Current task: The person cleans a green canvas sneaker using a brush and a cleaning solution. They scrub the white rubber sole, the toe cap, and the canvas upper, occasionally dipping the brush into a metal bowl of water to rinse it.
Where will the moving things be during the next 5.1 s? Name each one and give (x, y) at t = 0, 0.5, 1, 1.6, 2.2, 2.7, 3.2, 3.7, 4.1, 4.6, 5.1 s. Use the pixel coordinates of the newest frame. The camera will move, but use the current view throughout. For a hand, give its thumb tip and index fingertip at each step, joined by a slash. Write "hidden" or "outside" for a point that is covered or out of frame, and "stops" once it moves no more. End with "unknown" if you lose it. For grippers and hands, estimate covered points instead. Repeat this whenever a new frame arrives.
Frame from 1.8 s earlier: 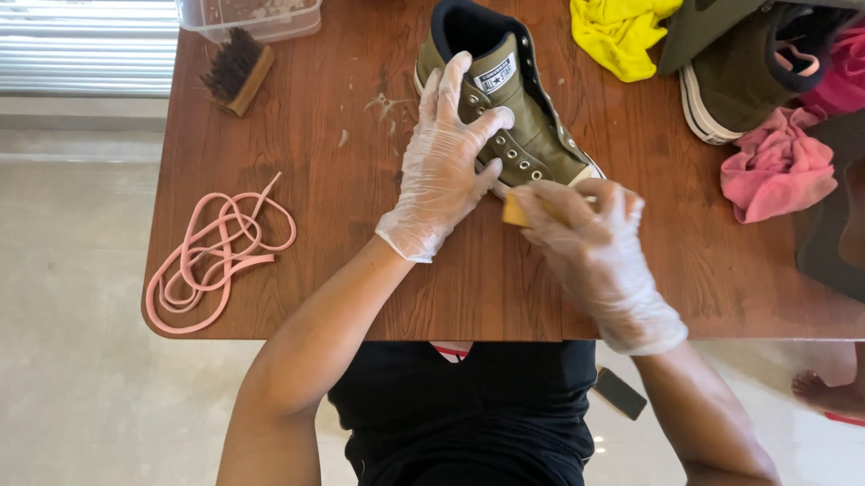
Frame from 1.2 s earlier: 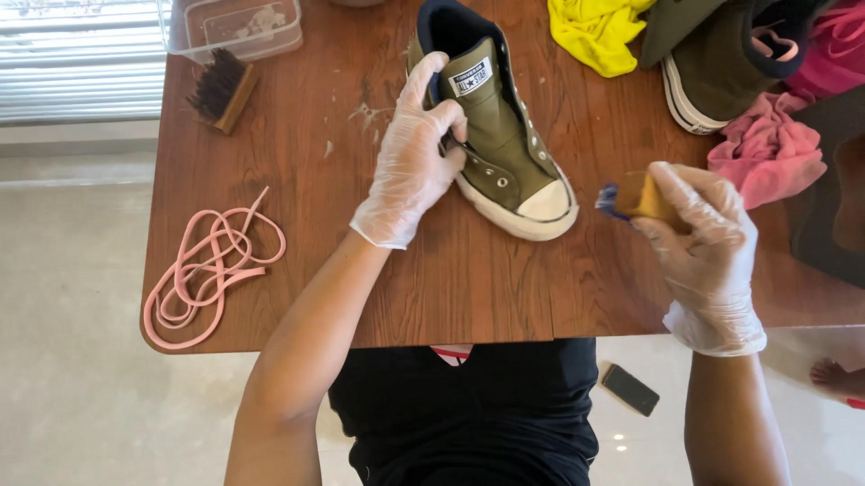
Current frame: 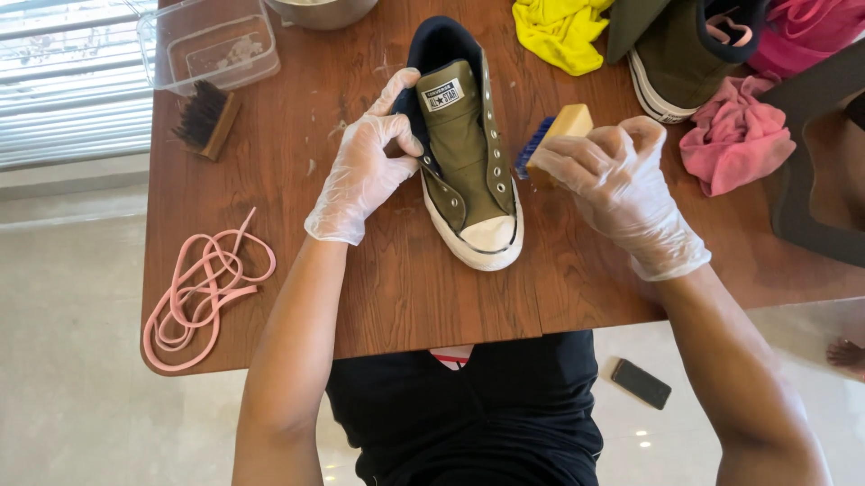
wooden brush with blue bristles: (557, 142) (552, 174) (554, 209) (546, 231) (521, 234) (505, 213) (494, 217) (501, 216) (500, 215) (499, 211) (492, 222)
right hand: (581, 143)/(538, 153) (584, 179)/(537, 185) (564, 216)/(544, 218) (562, 241)/(526, 242) (517, 239)/(498, 218) (492, 227)/(484, 194) (484, 233)/(471, 199) (491, 226)/(477, 197) (491, 225)/(475, 196) (492, 221)/(478, 187) (484, 226)/(462, 202)

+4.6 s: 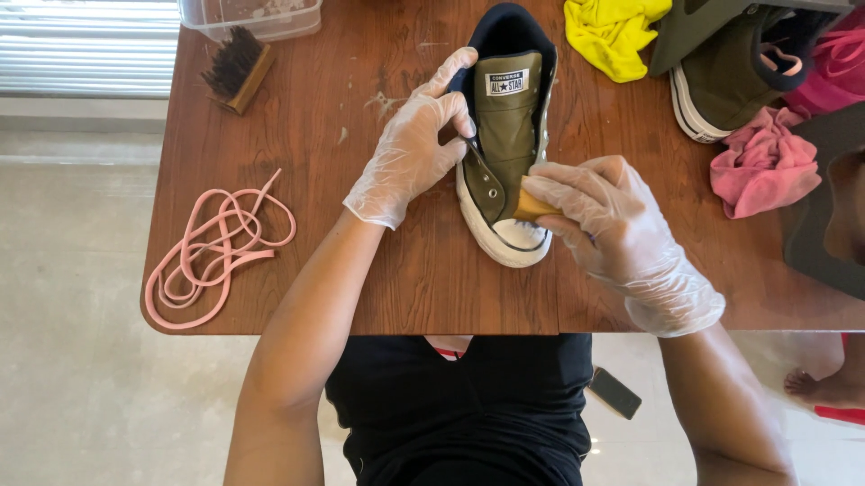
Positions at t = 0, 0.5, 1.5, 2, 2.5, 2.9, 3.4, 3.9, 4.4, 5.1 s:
wooden brush with blue bristles: (549, 203) (537, 213) (551, 219) (531, 219) (512, 228) (596, 196) (568, 223) (553, 228) (500, 228) (559, 227)
right hand: (538, 213)/(533, 176) (526, 217)/(511, 189) (539, 222)/(524, 190) (520, 227)/(503, 195) (502, 236)/(487, 210) (593, 202)/(593, 166) (558, 232)/(550, 198) (539, 237)/(525, 204) (489, 237)/(473, 204) (566, 247)/(543, 195)

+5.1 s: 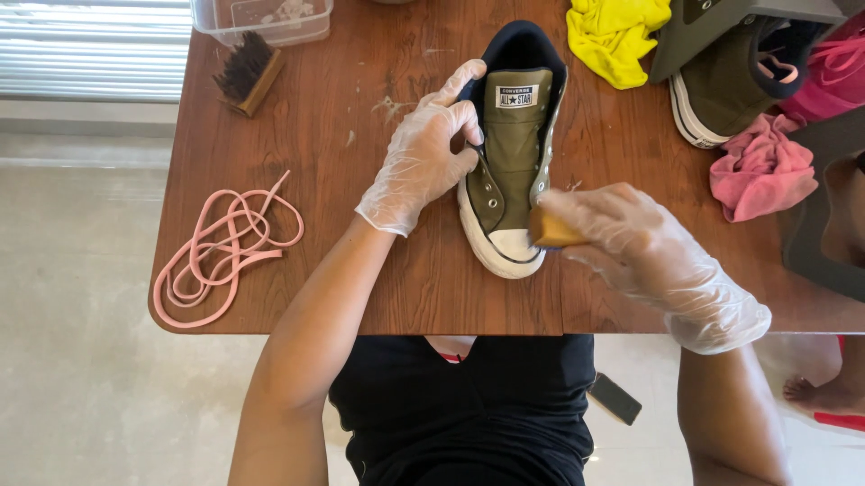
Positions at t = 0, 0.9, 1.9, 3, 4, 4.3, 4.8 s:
green canvas high-top sneaker: (511, 150) (523, 150) (471, 107) (491, 117) stops
wooden brush with blue bristles: (564, 228) (684, 53) (651, 59) (669, 70) (651, 83) (642, 87) (638, 93)
left hand: (462, 153)/(464, 150) (548, 137)/(519, 158) (451, 184)/(466, 91) (442, 168)/(461, 105) (441, 174)/(462, 105) (440, 175)/(463, 106) (329, 56)/(425, 21)
right hand: (570, 248)/(549, 196) (683, 55)/outside (647, 75)/(679, 38) (676, 73)/(691, 37) (648, 91)/(668, 58) (630, 102)/(657, 67) (625, 106)/(652, 72)

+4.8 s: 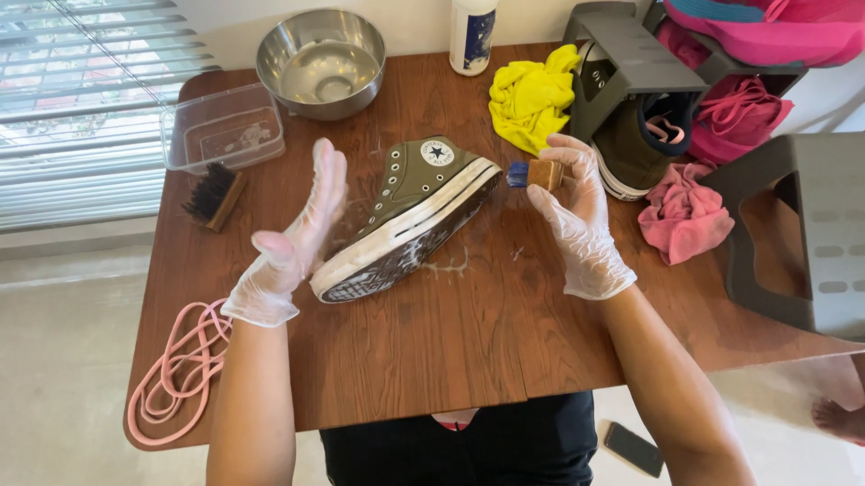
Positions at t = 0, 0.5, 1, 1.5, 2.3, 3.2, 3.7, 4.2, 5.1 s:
wooden brush with blue bristles: (535, 174) (533, 172) (531, 174) (525, 178) (517, 180) (516, 184) (514, 182) (521, 177) (524, 167)
left hand: (270, 178)/(336, 149) (343, 255)/(358, 157) (380, 283)/(393, 206) (380, 275)/(390, 206) (377, 280)/(390, 206) (373, 276)/(386, 206) (373, 260)/(392, 213) (368, 268)/(389, 210) (363, 260)/(377, 201)
right hand: (525, 186)/(543, 156) (522, 188)/(541, 156) (520, 191)/(539, 158) (509, 196)/(528, 166) (490, 210)/(527, 175) (490, 213)/(515, 165) (498, 210)/(521, 161) (499, 208)/(526, 160) (501, 200)/(553, 154)

